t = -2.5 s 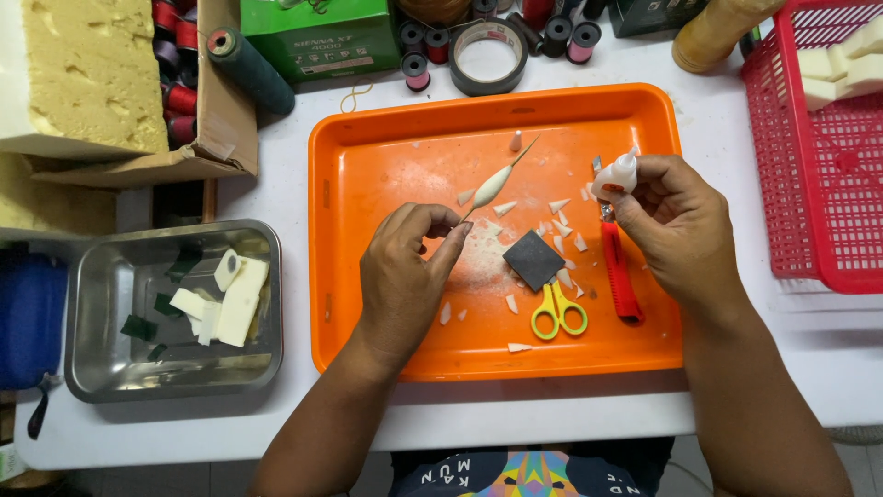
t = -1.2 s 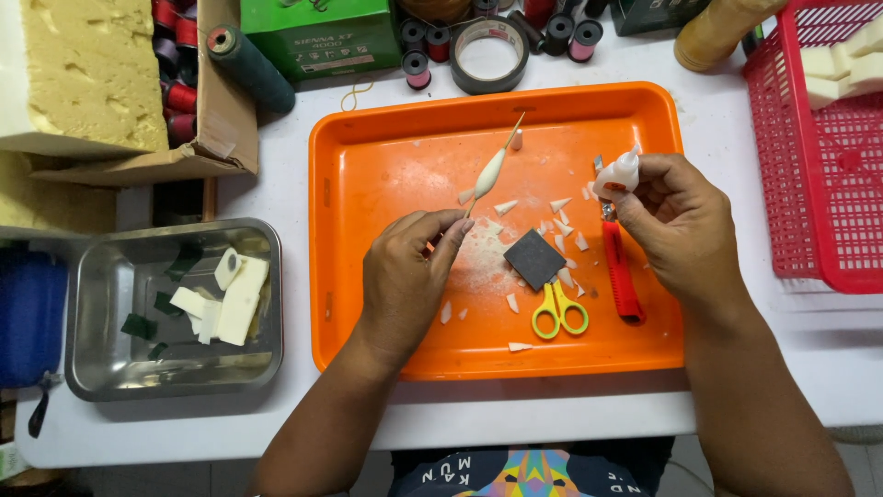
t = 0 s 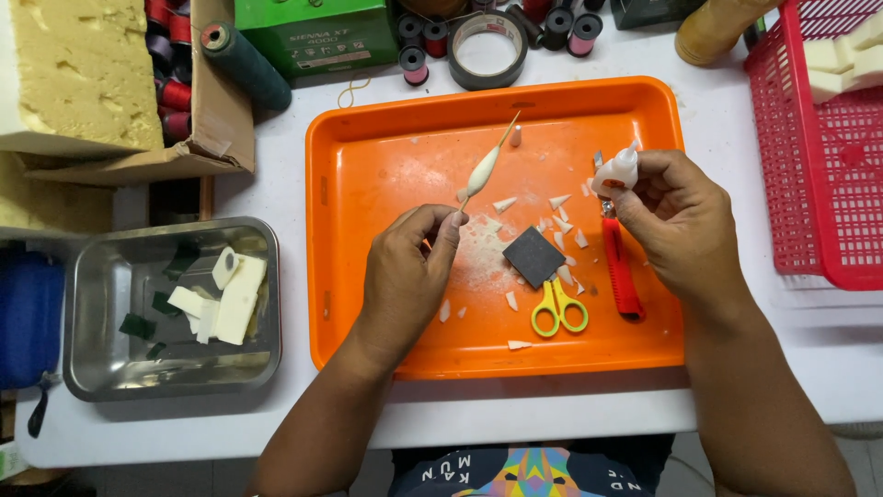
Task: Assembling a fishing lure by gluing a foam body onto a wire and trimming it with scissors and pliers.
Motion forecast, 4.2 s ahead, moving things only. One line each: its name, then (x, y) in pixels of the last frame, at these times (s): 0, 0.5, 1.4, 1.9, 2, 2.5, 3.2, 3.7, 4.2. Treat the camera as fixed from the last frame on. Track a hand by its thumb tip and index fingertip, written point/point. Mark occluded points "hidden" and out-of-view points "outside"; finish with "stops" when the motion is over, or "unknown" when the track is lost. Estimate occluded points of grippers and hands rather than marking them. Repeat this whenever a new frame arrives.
white foam lure body on a stick: (483, 170) (484, 170) (484, 174) (487, 175) (488, 175) (492, 181) stops

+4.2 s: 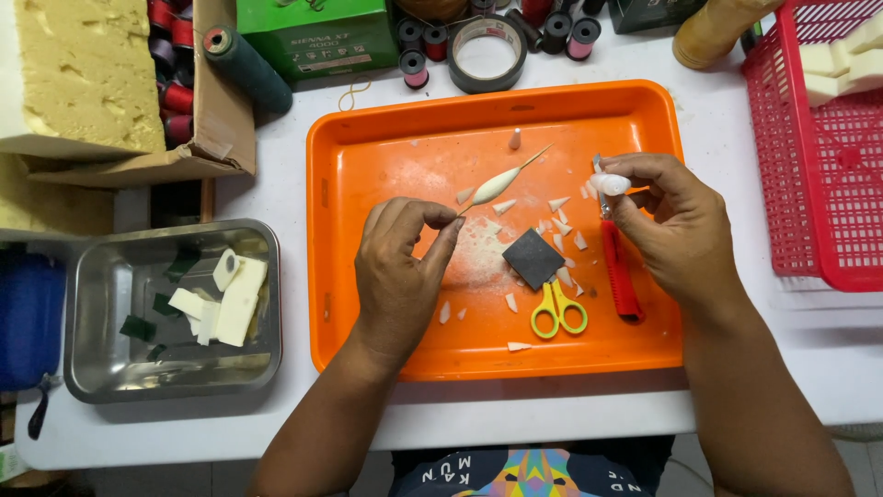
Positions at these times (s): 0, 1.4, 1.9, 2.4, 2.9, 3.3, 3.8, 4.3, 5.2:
white foam lure body on a stick: (495, 185) (488, 177) (478, 174) (481, 175) (478, 173) (472, 170) stops
small white glue bottle: (608, 185) (645, 34) (623, 44) stops
small pointed glue cap: (515, 139) (515, 139) (515, 139) (515, 139) (515, 139) (515, 139) (508, 146) (657, 9) (638, 20)
left hand: (456, 220)/(450, 228) (455, 220)/(453, 226) (442, 217)/(444, 221) (446, 217)/(445, 220) (441, 215)/(443, 219) (435, 211)/(439, 217) stops
right hand: (601, 191)/(606, 169) (627, 46)/(640, 39) (617, 60)/(635, 53) (616, 59)/(635, 54) (653, 56)/(672, 32) (532, 135)/(518, 113) (518, 149)/(516, 145) (676, 5)/(676, 3) (681, 19)/(664, 29)

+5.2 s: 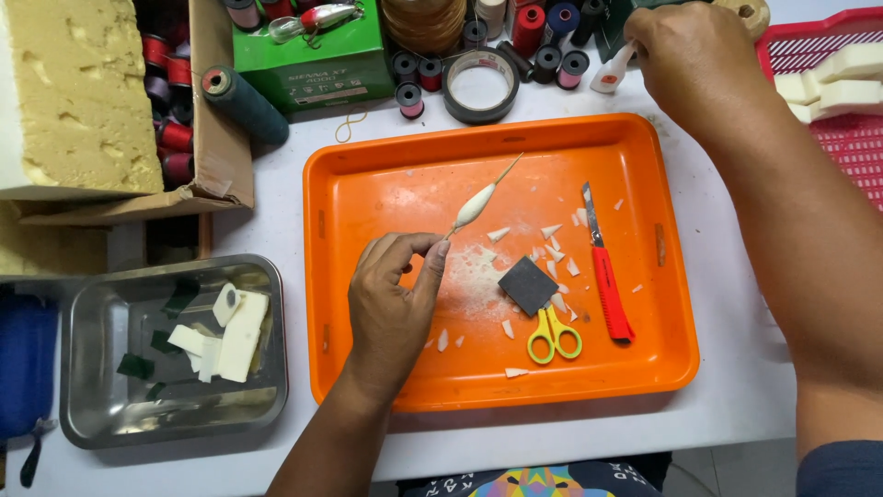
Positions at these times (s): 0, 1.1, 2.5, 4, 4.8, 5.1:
white foam lure body on a stick: (475, 204) (475, 203) (472, 201) (478, 225) (483, 236) (489, 240)
small white glue bottle: (610, 76) (610, 76) (604, 57) stops
small pointed glue cap: (626, 54) (623, 56) (616, 30) stops
left hand: (443, 247)/(442, 249) (443, 246)/(444, 248) (439, 244)/(440, 243) (434, 241)/(434, 250) (424, 244)/(436, 261) (423, 243)/(441, 264)
right hand: (667, 52)/(650, 60) (642, 49)/(631, 53) (640, 24)/(637, 36) unknown

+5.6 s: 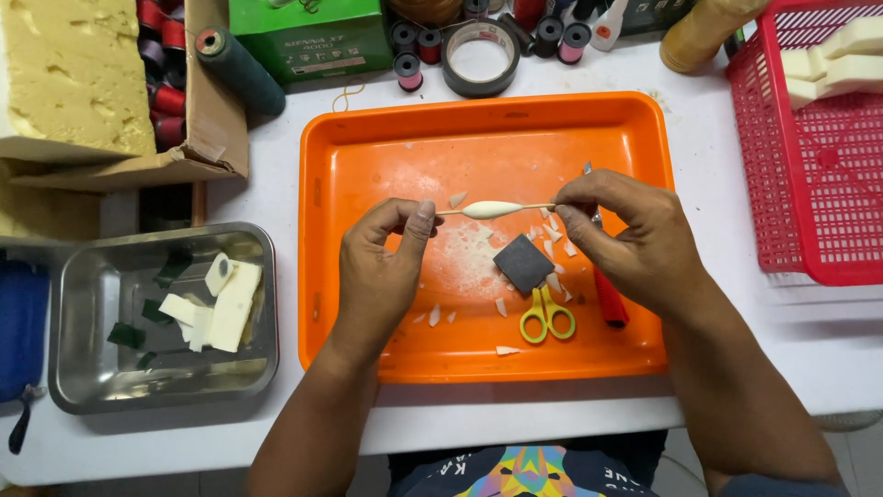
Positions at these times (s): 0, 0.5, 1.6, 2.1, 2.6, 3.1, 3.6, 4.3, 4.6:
white foam lure body on a stick: (491, 210) (482, 201) (496, 206) (496, 205) (498, 206) (492, 219) (511, 292) (506, 230) (496, 217)
left hand: (430, 203)/(443, 225) (423, 204)/(432, 215) (441, 209)/(444, 202) (441, 212)/(443, 201) (439, 211)/(442, 201) (422, 222)/(425, 214) (418, 290)/(415, 281) (429, 231)/(431, 227) (428, 220)/(426, 231)
right hand: (561, 205)/(547, 204) (570, 194)/(556, 192) (561, 206)/(550, 197) (560, 207)/(550, 199) (564, 211)/(554, 203) (578, 234)/(579, 225) (612, 313)/(623, 298) (589, 246)/(592, 231) (565, 220)/(567, 220)

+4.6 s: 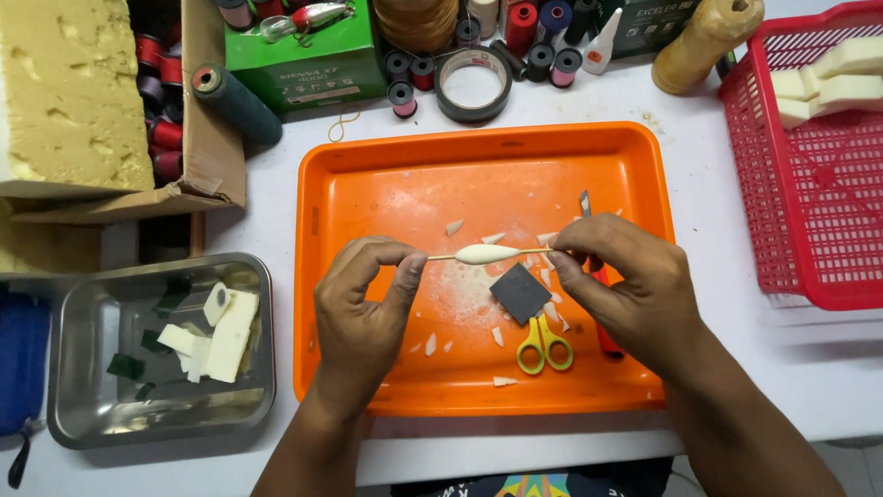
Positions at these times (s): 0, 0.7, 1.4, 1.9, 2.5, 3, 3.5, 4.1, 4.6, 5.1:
white foam lure body on a stick: (486, 254) (518, 225) (545, 194) (541, 200) (556, 189) (587, 176) (573, 181) (570, 191) (569, 205) (561, 215)
left hand: (418, 258)/(416, 268) (404, 240)/(405, 255) (391, 246)/(403, 225) (398, 242)/(404, 225) (399, 245)/(404, 222) (396, 243)/(403, 238) (408, 245)/(410, 253) (409, 245)/(409, 244) (414, 245)/(415, 245) (431, 255)/(429, 253)
right hand: (555, 255)/(557, 256) (586, 209)/(572, 231) (609, 189)/(601, 188) (610, 188)/(598, 202) (624, 181)/(613, 187) (658, 160)/(648, 172) (633, 166)/(624, 174) (629, 171)/(623, 186) (627, 175)/(622, 201) (619, 190)/(609, 200)

